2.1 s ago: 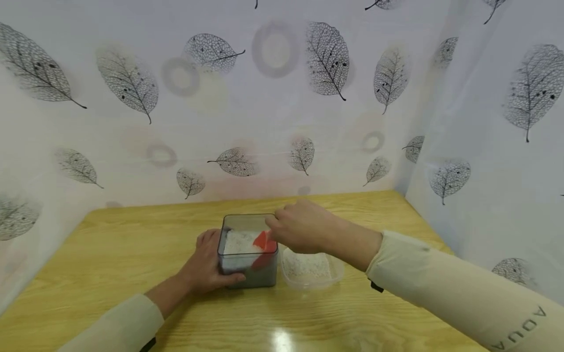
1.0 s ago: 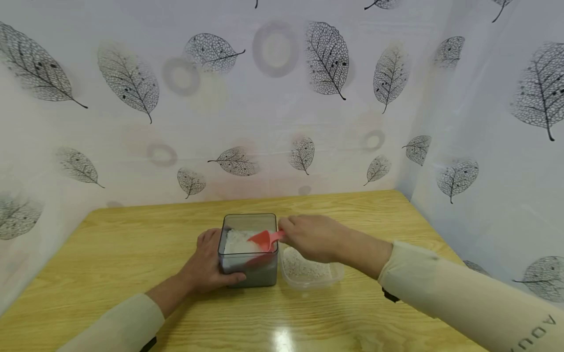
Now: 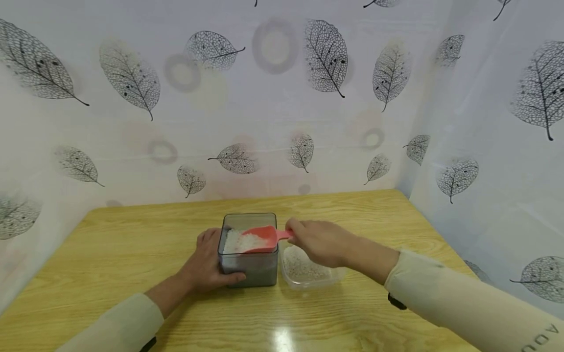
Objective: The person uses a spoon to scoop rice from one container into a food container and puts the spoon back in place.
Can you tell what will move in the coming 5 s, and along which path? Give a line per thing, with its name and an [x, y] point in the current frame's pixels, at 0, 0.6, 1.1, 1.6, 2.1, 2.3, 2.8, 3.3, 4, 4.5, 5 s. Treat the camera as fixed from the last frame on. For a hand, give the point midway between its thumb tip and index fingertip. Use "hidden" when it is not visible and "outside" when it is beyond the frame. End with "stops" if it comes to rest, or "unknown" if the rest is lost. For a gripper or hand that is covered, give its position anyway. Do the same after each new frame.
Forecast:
red plastic scoop: [264, 239] [285, 221] [312, 232] [317, 247] [321, 243] [315, 226] [278, 215] [258, 228] [255, 238] stops
right hand: [289, 238] [311, 220] [335, 229] [337, 239] [339, 228] [336, 213] [299, 201] [275, 215] [271, 233] [269, 234] [267, 235]

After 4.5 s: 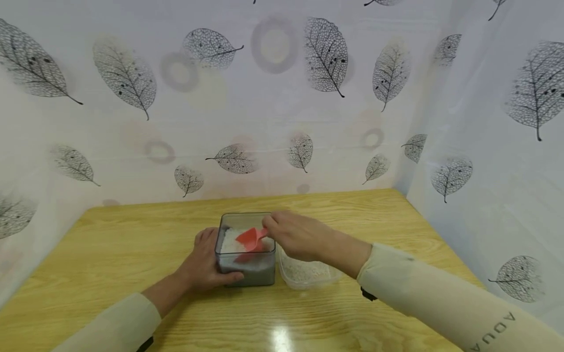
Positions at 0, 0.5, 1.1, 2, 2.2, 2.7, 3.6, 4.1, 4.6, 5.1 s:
red plastic scoop: [251, 240] [250, 241] [247, 239] [255, 232] [258, 231] [280, 219] [333, 234] [343, 245] [347, 247] [350, 244]
right hand: [268, 236] [265, 237] [265, 238] [280, 228] [284, 226] [307, 217] [358, 232] [368, 241] [371, 239] [371, 236]

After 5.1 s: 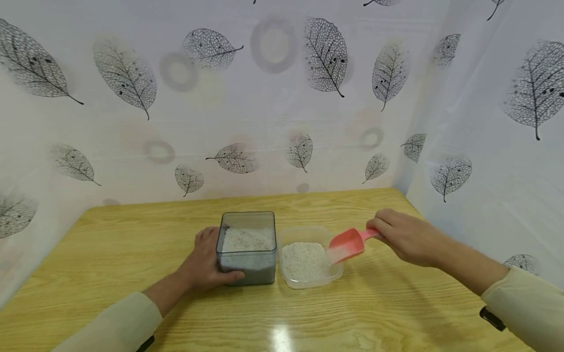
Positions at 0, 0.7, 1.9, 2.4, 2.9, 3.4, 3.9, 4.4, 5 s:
red plastic scoop: [350, 243] [336, 226] [262, 219] [265, 235] [263, 238] [258, 234] [251, 233] [251, 230] [279, 214]
right hand: [370, 235] [358, 216] [273, 205] [273, 219] [273, 229] [269, 230] [269, 230] [273, 223] [301, 211]

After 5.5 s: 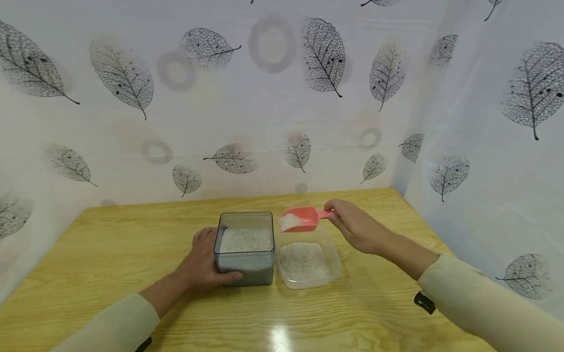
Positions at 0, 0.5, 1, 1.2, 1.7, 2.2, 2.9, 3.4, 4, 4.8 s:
red plastic scoop: [304, 219] [310, 230] [312, 232] [316, 231] [314, 214] [284, 208] [248, 230] [249, 239] [243, 241] [242, 238]
right hand: [326, 215] [330, 224] [331, 228] [334, 227] [332, 210] [308, 205] [269, 224] [264, 230] [255, 238] [261, 232]

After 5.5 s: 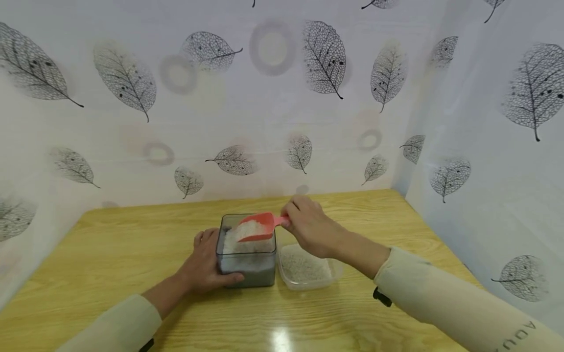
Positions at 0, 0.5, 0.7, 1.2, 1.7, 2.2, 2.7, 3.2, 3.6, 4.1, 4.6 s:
red plastic scoop: [260, 226] [275, 214] [285, 212] [317, 218] [336, 230] [342, 228] [338, 228] [314, 208] [271, 211] [260, 238] [259, 246]
right hand: [281, 222] [298, 214] [308, 212] [337, 218] [355, 227] [361, 226] [358, 224] [336, 204] [288, 201] [262, 223] [268, 238]

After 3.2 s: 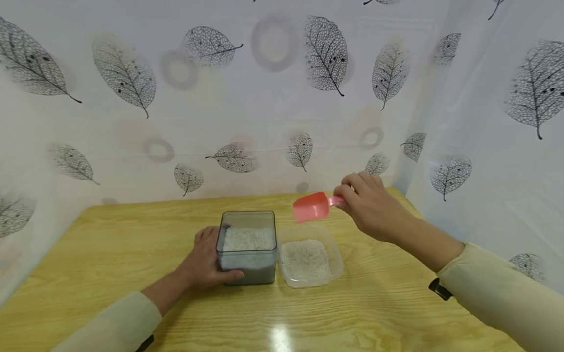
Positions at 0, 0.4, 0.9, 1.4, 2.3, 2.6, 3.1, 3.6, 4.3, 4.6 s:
red plastic scoop: [315, 206] [272, 209] [260, 236] [259, 244] [254, 243] [249, 242] [247, 240] [252, 235] [276, 211] [295, 210]
right hand: [337, 202] [289, 199] [262, 221] [268, 236] [263, 239] [261, 238] [262, 235] [272, 230] [298, 209] [316, 209]

